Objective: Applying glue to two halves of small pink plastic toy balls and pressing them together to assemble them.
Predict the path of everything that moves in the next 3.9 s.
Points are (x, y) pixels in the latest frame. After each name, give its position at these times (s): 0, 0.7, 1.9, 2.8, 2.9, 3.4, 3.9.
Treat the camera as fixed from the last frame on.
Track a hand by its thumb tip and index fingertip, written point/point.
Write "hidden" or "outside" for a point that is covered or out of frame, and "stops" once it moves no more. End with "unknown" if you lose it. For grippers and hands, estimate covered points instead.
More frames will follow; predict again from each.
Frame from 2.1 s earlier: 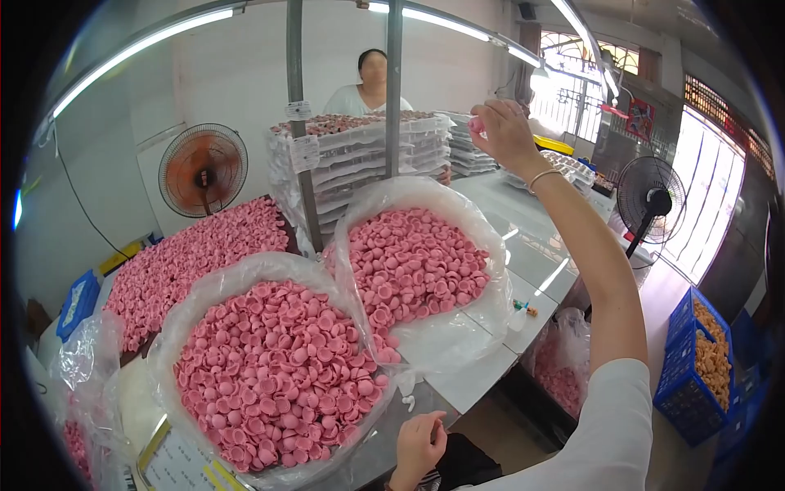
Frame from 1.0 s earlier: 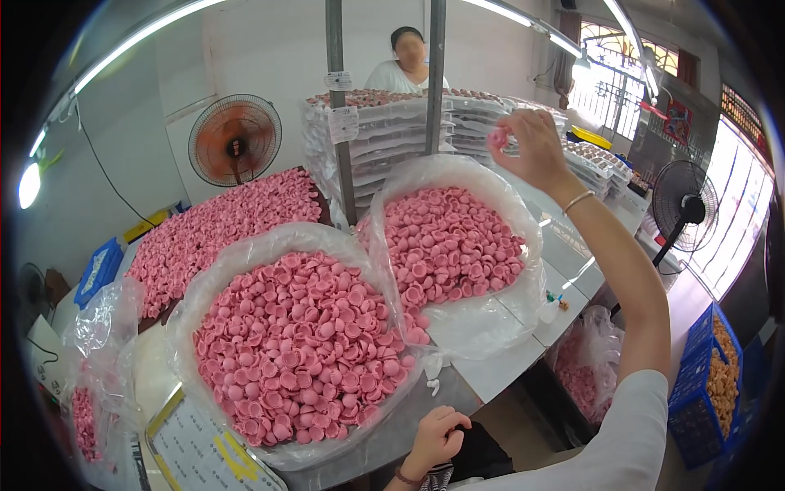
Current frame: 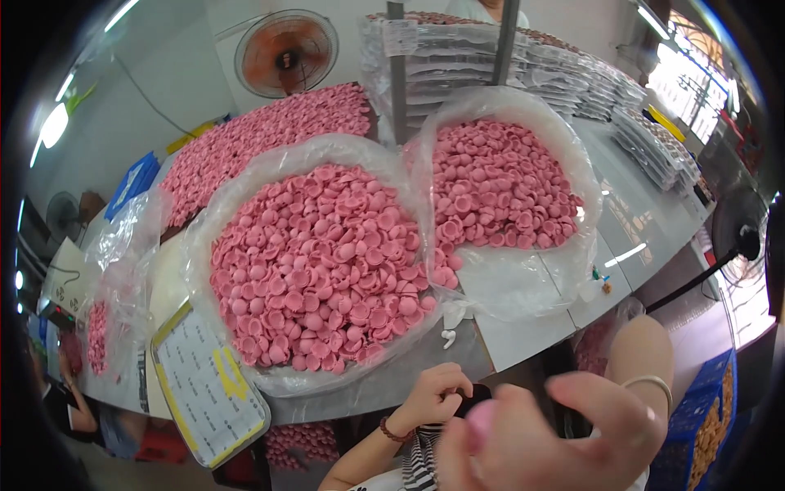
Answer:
pink plastic half shell: (478, 423) (456, 362) (454, 444) (438, 401) (438, 400) (442, 392) (416, 385)
pink half shell with ears: (486, 421) (463, 356) (464, 441) (453, 403) (453, 401) (456, 396) (450, 382)
left hand: (453, 394)/(464, 392) (462, 365)/(475, 347) (463, 455)/(460, 434) (440, 412)/(446, 384) (439, 411)/(443, 383) (440, 400)/(447, 376) (419, 391)/(415, 371)
right hand: (473, 430)/(480, 437) (435, 348)/(436, 341) (460, 447)/(476, 443) (441, 406)/(442, 386) (438, 407)/(441, 385) (443, 404)/(447, 383) (440, 392)/(444, 369)

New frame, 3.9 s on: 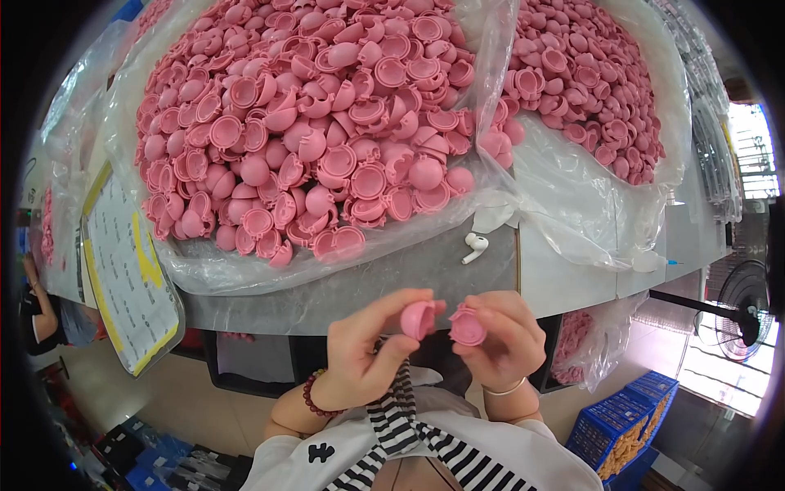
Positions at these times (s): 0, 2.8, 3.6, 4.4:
pink plastic half shell: (417, 320) (366, 327) (411, 334) (416, 335)
pink half shell with ears: (467, 327) (405, 275) stops
glue bottle with blue nozzle: (649, 260) (649, 260) (524, 344) (498, 370)
left hand: (419, 334)/(423, 294) (352, 346)/(353, 297) (402, 363)/(400, 307) (404, 363)/(403, 312)

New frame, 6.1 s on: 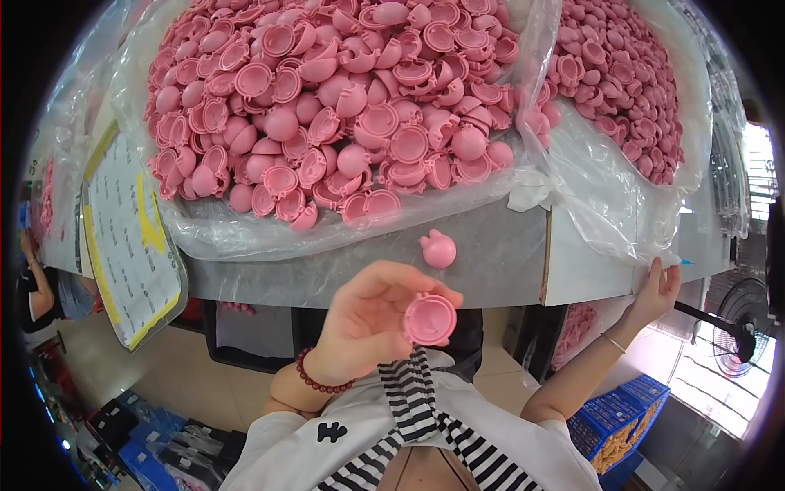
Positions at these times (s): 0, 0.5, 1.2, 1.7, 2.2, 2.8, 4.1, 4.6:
pink plastic half shell: (429, 320) (396, 300) (422, 313) (351, 302) (322, 311) (431, 332) (139, 249) (179, 221)
pink half shell with ears: (438, 249) (442, 254) (434, 308) (358, 302) (324, 309) (431, 332) (140, 249) (179, 222)
white wiping tissue: (529, 193) (529, 193) (529, 193) (529, 193) (529, 193) (496, 302) (546, 175) (552, 196)
left hand: (404, 352)/(426, 282) (392, 330)/(376, 275) (432, 336)/(429, 281) (315, 317)/(371, 273) (257, 325)/(342, 285) (414, 351)/(435, 302) (149, 241)/(136, 228) (176, 235)/(187, 212)
right hand: (658, 259)/(674, 259) (449, 270)/(459, 234) (446, 322)/(450, 304) unknown

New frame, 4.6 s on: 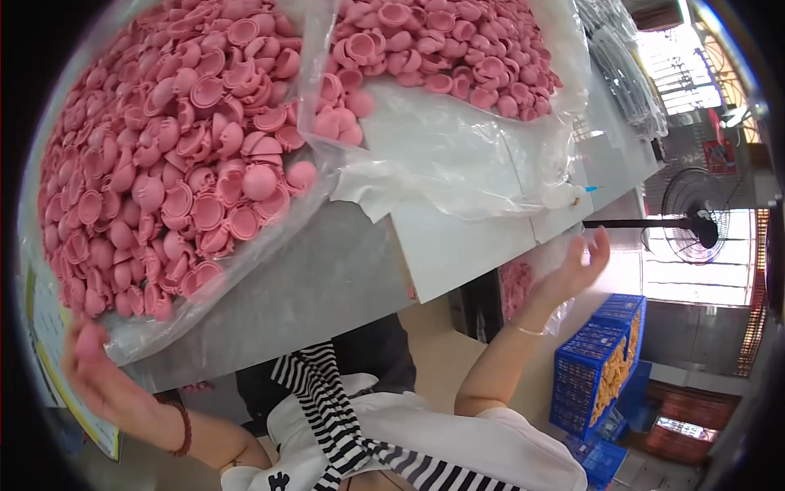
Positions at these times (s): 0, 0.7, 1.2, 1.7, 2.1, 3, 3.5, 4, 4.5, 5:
pink plastic half shell: (88, 344) (81, 373) stops
pink half shell with ears: (88, 344) (81, 373) stops
glue bottle with blue nozzle: (561, 196) (391, 344) (403, 361) (390, 387) (399, 382) (547, 261) (565, 197) stops
pink plastic half shell: hidden (307, 346) (299, 361) (297, 357) (301, 361) (280, 362) (315, 360) (322, 381) (316, 367) (344, 360)
pink half shell with ears: hidden hidden hidden hidden hidden hidden hidden hidden (336, 367) (353, 355)
left hand: (90, 355)/(91, 334) (311, 366)/(308, 332) (312, 390)/(288, 334) (309, 385)/(282, 337) (312, 390)/(287, 341) (288, 377)/(266, 343) (323, 396)/(302, 342) (334, 403)/(313, 362) (330, 382)/(306, 345) (347, 374)/(334, 339)
right hand: (575, 233)/(595, 230) (395, 366)/(371, 324) (438, 392)/(408, 326) (438, 442)/(374, 358) (432, 437)/(374, 349) (561, 278)/(572, 240) (577, 184)/(607, 181) (383, 106)/(383, 86) (354, 368)/(333, 352) (353, 358)/(348, 346)

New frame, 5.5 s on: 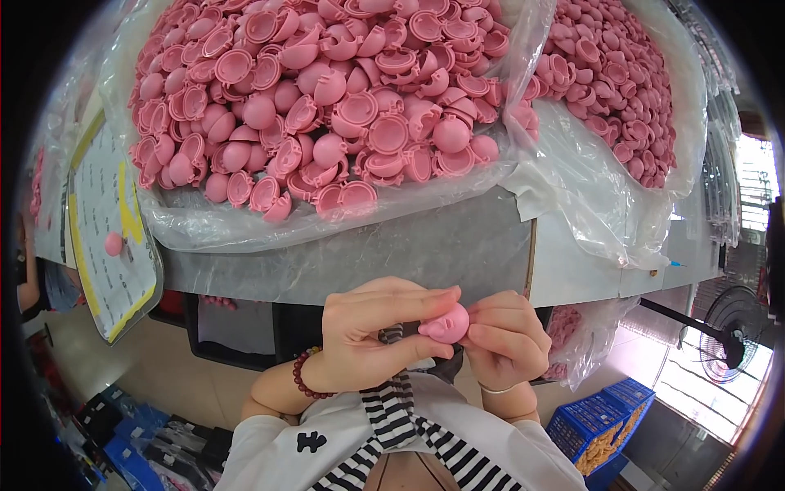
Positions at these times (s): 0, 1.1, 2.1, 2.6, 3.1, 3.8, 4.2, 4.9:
glue bottle with blue nozzle: (651, 260) (663, 292) (499, 307) (559, 346) (519, 371) (527, 355) (638, 299) (653, 260)
pink plastic half shell: (443, 325) (113, 246) (121, 248) stops
pink half shell with ears: (451, 323) (113, 246) (121, 248) stops
pink plastic half shell: hidden hidden (415, 322) (430, 317) (427, 312) (422, 316) (412, 326) (423, 342)
left hand: (444, 355)/(448, 297) (118, 236)/(111, 223) (406, 321)/(424, 291) (410, 344)/(421, 282) (408, 341)/(416, 278) (413, 346)/(416, 289) (395, 348)/(408, 289) (417, 374)/(422, 322)
right hand: (450, 330)/(469, 327) (675, 299)/(667, 272) (538, 329)/(475, 273) (560, 406)/(560, 318) (511, 435)/(502, 334) (539, 426)/(507, 318) (648, 315)/(661, 287) (588, 157)/(595, 138)

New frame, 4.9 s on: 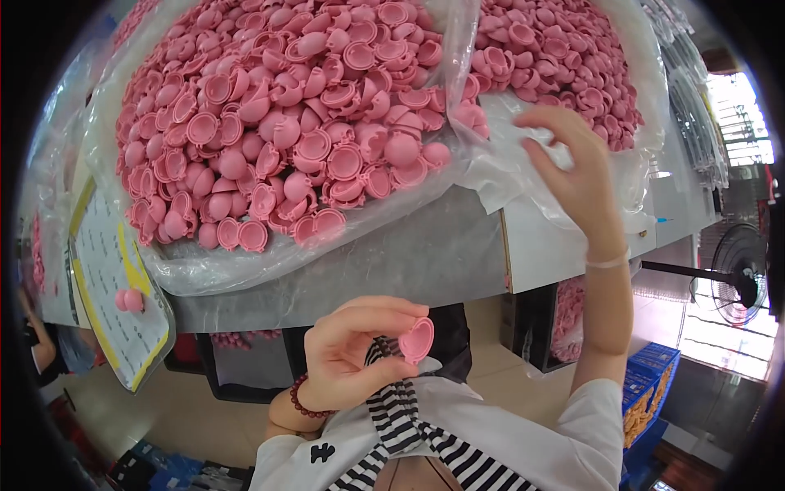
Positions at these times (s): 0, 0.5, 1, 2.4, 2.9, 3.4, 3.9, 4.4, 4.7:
white wiping tissue: (493, 189) (493, 189) (493, 189) (493, 189) (493, 189) (487, 179) (427, 312) (428, 318) (420, 352)
pink plastic half shell: (416, 340) (406, 331) (400, 313) (379, 336) (343, 320) (396, 322) (411, 329) (410, 327) (395, 315)
pink half shell with ears: hidden (479, 219) (441, 302) (384, 338) (344, 321) (398, 322) (413, 329) (411, 327) (396, 315)
left hand: (417, 370)/(411, 321) (402, 363)/(394, 309) (403, 339)/(390, 292) (382, 370)/(387, 311) (284, 324)/(366, 294) (361, 327)/(405, 290) (398, 344)/(420, 302) (398, 343)/(416, 301) (372, 335)/(402, 286)
right hand: (548, 142)/(551, 122) (494, 235)/(482, 201) (444, 310)/(440, 276) (541, 297)/(545, 280) (646, 234)/(654, 236) (507, 210)/(502, 194) (427, 321)/(439, 287) (425, 357)/(423, 339) (451, 356)/(446, 361)

